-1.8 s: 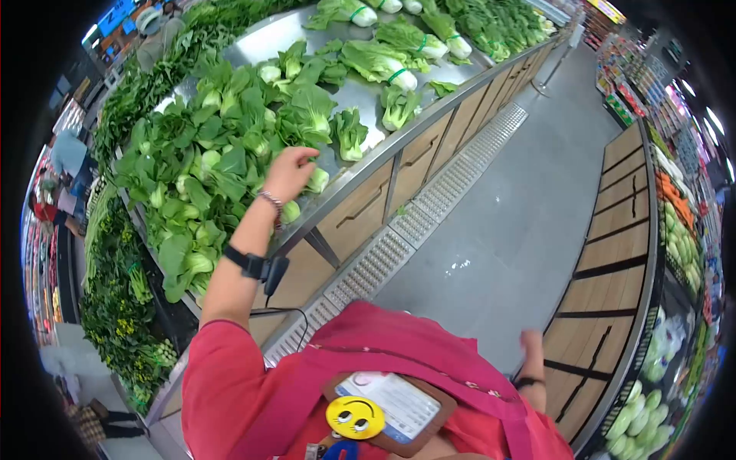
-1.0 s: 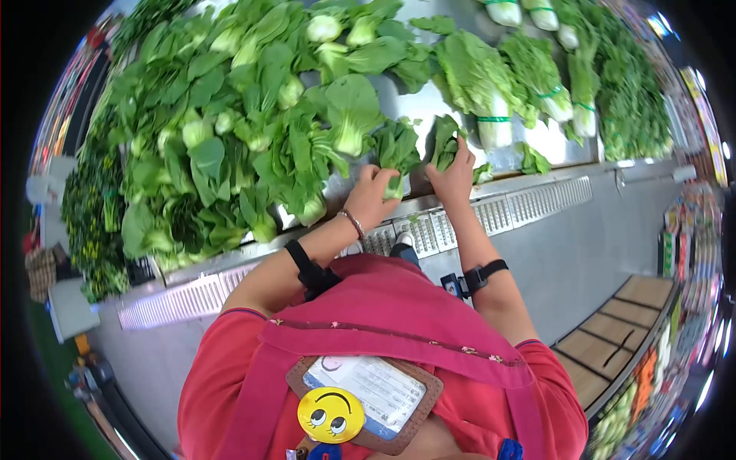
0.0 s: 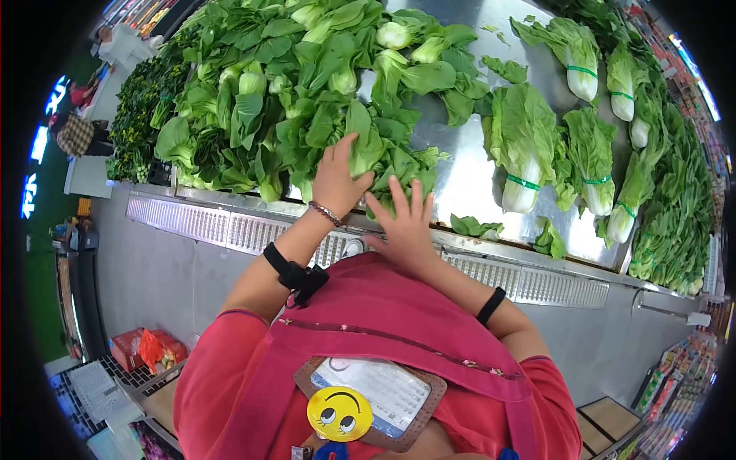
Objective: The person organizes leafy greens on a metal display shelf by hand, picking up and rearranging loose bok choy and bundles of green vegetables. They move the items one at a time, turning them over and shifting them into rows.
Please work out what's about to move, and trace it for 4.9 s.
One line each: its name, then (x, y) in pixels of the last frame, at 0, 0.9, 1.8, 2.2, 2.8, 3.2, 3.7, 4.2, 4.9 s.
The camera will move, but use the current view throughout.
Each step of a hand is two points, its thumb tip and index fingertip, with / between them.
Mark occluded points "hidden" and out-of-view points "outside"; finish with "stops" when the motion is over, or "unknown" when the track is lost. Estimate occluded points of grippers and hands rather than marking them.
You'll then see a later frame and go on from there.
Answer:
broad-leaved bok choy: (362, 140) (357, 180) stops
leafy bok choy: hidden hidden (342, 95) (505, 165) (444, 192) (436, 192) (425, 192) stops
large bok choy: (408, 78) (408, 78) (408, 78) (408, 78) (408, 78) (389, 66) (373, 91) (387, 126) (387, 126)
dark-leaved bok choy: (462, 98) (462, 98) (462, 98) (462, 98) (462, 98) (462, 98) (462, 98) (454, 92) (424, 134)
pale-stemmed bok choy: (440, 44) (440, 44) (440, 44) (440, 44) (440, 44) (440, 44) (440, 44) (440, 44) (444, 76)
left hand: (367, 175)/(352, 136) (317, 166)/(318, 119) (314, 94)/(327, 69) (346, 135)/(343, 108) (343, 165)/(345, 144) (315, 175)/(317, 154) (309, 108)/(306, 81) (348, 139)/(346, 115) (346, 123)/(350, 114)
right hand: (369, 238)/(370, 197) (530, 189)/(559, 183) (406, 169)/(416, 130) (480, 184)/(517, 173) (454, 188)/(473, 159) (370, 67)/(390, 49) (370, 135)/(343, 128) (446, 114)/(455, 84) (419, 91)/(432, 79)

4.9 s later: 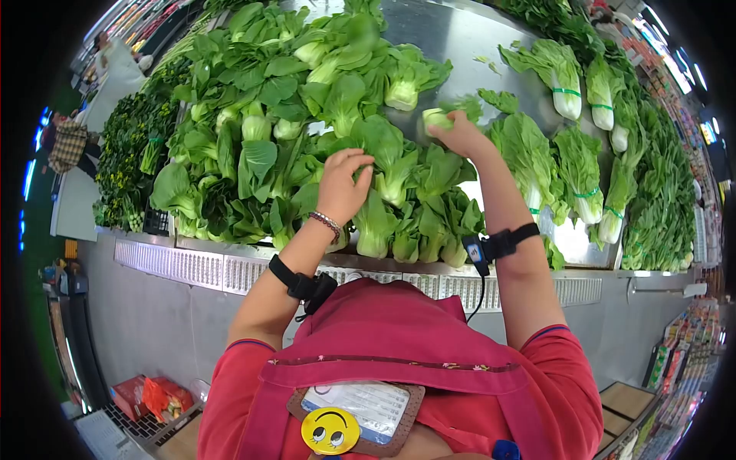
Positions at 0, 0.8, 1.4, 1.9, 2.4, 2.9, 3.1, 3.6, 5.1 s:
pale-stemmed bok choy: (449, 115) (445, 98) stops
white-based bok choy: (406, 83) (405, 66) (367, 70) (394, 58) (391, 54) (392, 58) (392, 58) (392, 58) hidden
leafy bok choy: hidden hidden hidden hidden hidden (249, 72) (281, 76) (318, 122) hidden
left hand: (369, 172)/(371, 162) (371, 134)/(352, 122) (350, 80)/(329, 73) (357, 78)/(339, 70) (345, 80)/(339, 55) (250, 59)/(256, 48) (263, 48)/(274, 40) (267, 138)/(255, 117) (217, 231)/(211, 221)
right hand: (431, 134)/(439, 119) (395, 94)/(402, 72) (371, 75)/(382, 68) (392, 90)/(413, 76) (355, 86)/(359, 69) (350, 87)/(358, 69) (295, 93)/(302, 46) (325, 126)/(354, 106) (317, 242)/(317, 218)

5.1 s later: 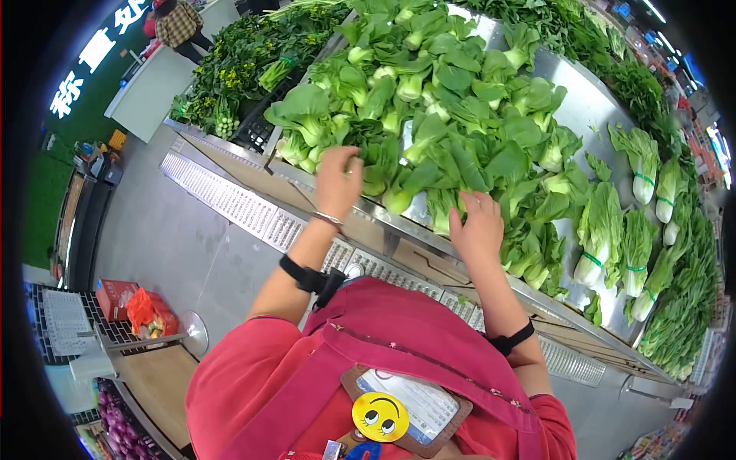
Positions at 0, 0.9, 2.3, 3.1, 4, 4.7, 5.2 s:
large banded cabbage bundle: (599, 230) (599, 230) (599, 230) (599, 230) (654, 162) (637, 142) (639, 134)
left hand: (358, 163)/(355, 151) (357, 146)/(359, 110) (381, 26)/(371, 18) (595, 281)/(610, 251) (656, 185)/(657, 156) (633, 187)/(640, 157) (634, 175)/(637, 151)
right hand: (454, 215)/(463, 194) (399, 127)/(414, 116) (458, 303)/(471, 298) (522, 423)/(529, 423) (599, 396)/(601, 395) (665, 211)/(672, 203) (643, 182)/(654, 174)

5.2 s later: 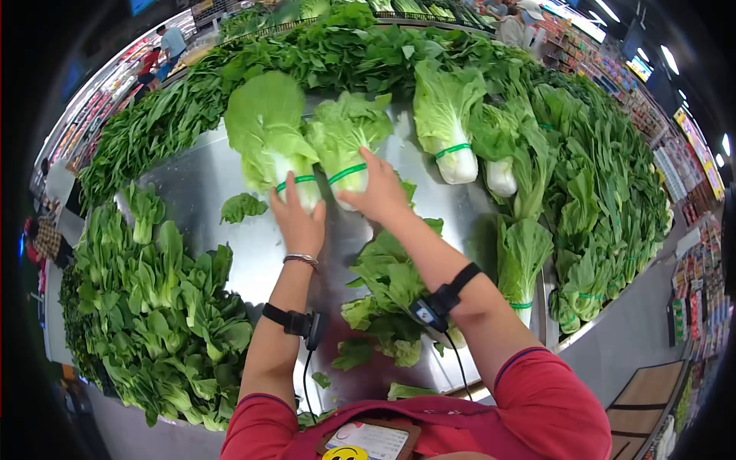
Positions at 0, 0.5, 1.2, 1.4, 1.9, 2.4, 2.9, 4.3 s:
banded cabbage bundle: (446, 121) (440, 125) (417, 138) stops
banded cabbage bundle: (397, 270) (397, 270) (408, 278) (425, 269) (313, 219) (329, 203) stops
slim banded cabbage bundle: (522, 267) (522, 267) (513, 268) (513, 276) (404, 201) (394, 214) stops
banded cabbage bundle: (497, 155) (497, 155) (497, 155) (497, 155) (497, 155) (496, 155) (524, 144) (399, 317)
left hand: (321, 205)/(289, 174) (434, 339)/(437, 332) (477, 316)/(414, 312) (469, 317)/(410, 309) (347, 292)/(291, 265) (354, 300)/(320, 271) (349, 339)/(326, 314) (472, 371)/(475, 352)
right hand: (344, 198)/(371, 153) (426, 164)/(454, 131) (498, 316)/(536, 278) (498, 319)/(535, 282) (389, 275)/(441, 217) (491, 191)/(517, 167) (547, 179)/(538, 172) (538, 390)/(543, 382)

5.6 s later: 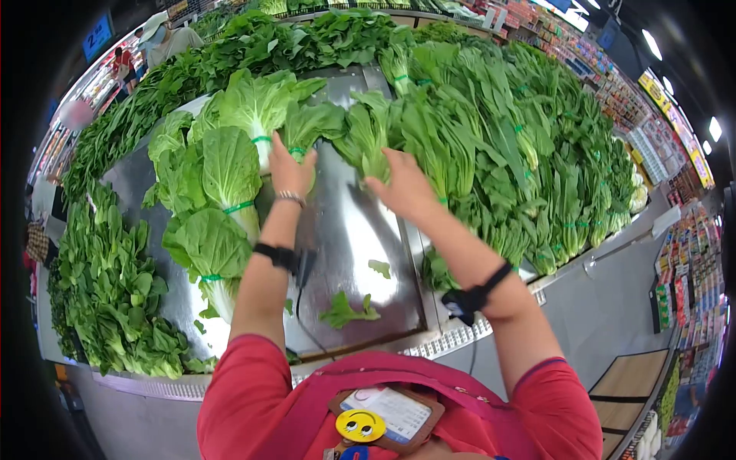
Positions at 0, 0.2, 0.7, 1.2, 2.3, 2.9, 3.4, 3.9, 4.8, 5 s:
banded green lettuce bundle: (304, 136) (301, 131) (289, 62) (319, 94) (319, 94) hidden hidden hidden hidden hidden
green lettuce bundle: (370, 136) (366, 123) (348, 47) (371, 95) hidden hidden hidden hidden hidden hidden
banded green lettuce bundle: hidden hidden hidden hidden (300, 113) (328, 132) (328, 132) hidden hidden hidden
banded green lettuce bundle: hidden hidden hidden hidden (396, 128) (392, 195) stops
banded green lettuce bundle: hidden hidden hidden hidden hidden hidden (476, 221) (355, 139) hidden hidden
banded green lettuce bundle: hidden hidden hidden hidden hidden (513, 232) (528, 248) (419, 172) (350, 184) (341, 190)
left hand: (313, 153)/(276, 134) (313, 181)/(299, 150) (320, 96)/(294, 79) (348, 148)/(337, 131) (334, 132)/(279, 121) (362, 172)/(347, 141) (481, 231)/(453, 195) (337, 197)/(340, 173) (376, 232)/(368, 207) (394, 289)/(385, 264)
right hand: (371, 181)/(388, 147) (349, 174)/(366, 133) (340, 85)/(368, 53) (405, 189)/(408, 159) (392, 161)/(426, 121) (456, 206)/(465, 183) (505, 269)/(541, 248) (398, 217)/(436, 167) (467, 304)/(477, 275) (470, 299)/(477, 274)

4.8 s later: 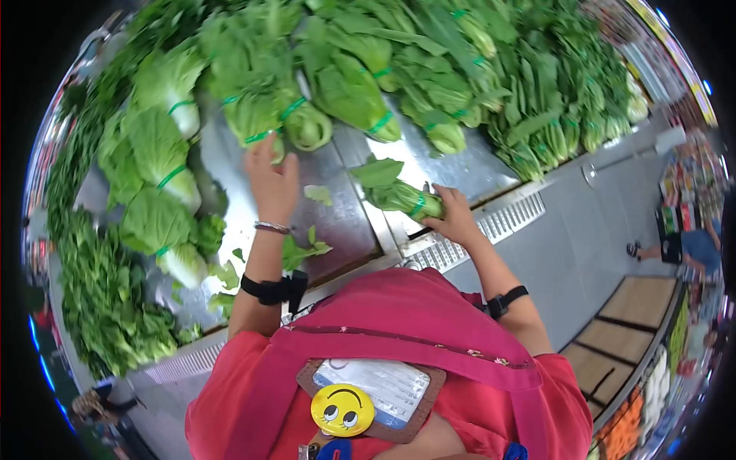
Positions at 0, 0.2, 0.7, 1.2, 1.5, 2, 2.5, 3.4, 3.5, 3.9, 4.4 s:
small banded lettuce bundle: (403, 193) (407, 184) (275, 130) (285, 124) (298, 146) stops
banded green lettuce bundle: (354, 98) (354, 98) (345, 93) (319, 140) (326, 147) stops
long-leaved greens bundle: hidden hidden hidden hidden (523, 129) (547, 118) (633, 100) hidden hidden hidden hidden
long-leaved greens bundle: hidden hidden hidden hidden hidden hidden hidden outside outside (587, 28) (587, 28)
long-leaved greens bundle: hidden hidden hidden hidden hidden hidden (467, 57) (467, 57) (467, 57) (461, 51) (568, 26)
left hand: (291, 158)/(275, 134) (324, 217)/(311, 190) (291, 165)/(251, 149) (294, 172)/(275, 148) (326, 185)/(326, 158) (424, 152)/(428, 139) (509, 105)/(509, 92) (452, 161)/(445, 151) (457, 158)/(451, 149) (459, 153)/(454, 145) (461, 125)/(421, 112)
right hand: (428, 221)/(436, 186) (427, 215)/(432, 184) (361, 128)/(374, 86) (324, 184)/(344, 132) (387, 160)/(399, 145) (511, 151)/(535, 126) (616, 105)/(626, 96) (541, 6)/(528, 9) (574, 9)/(557, 7) (492, 87)/(488, 50) (539, 47)/(538, 40)

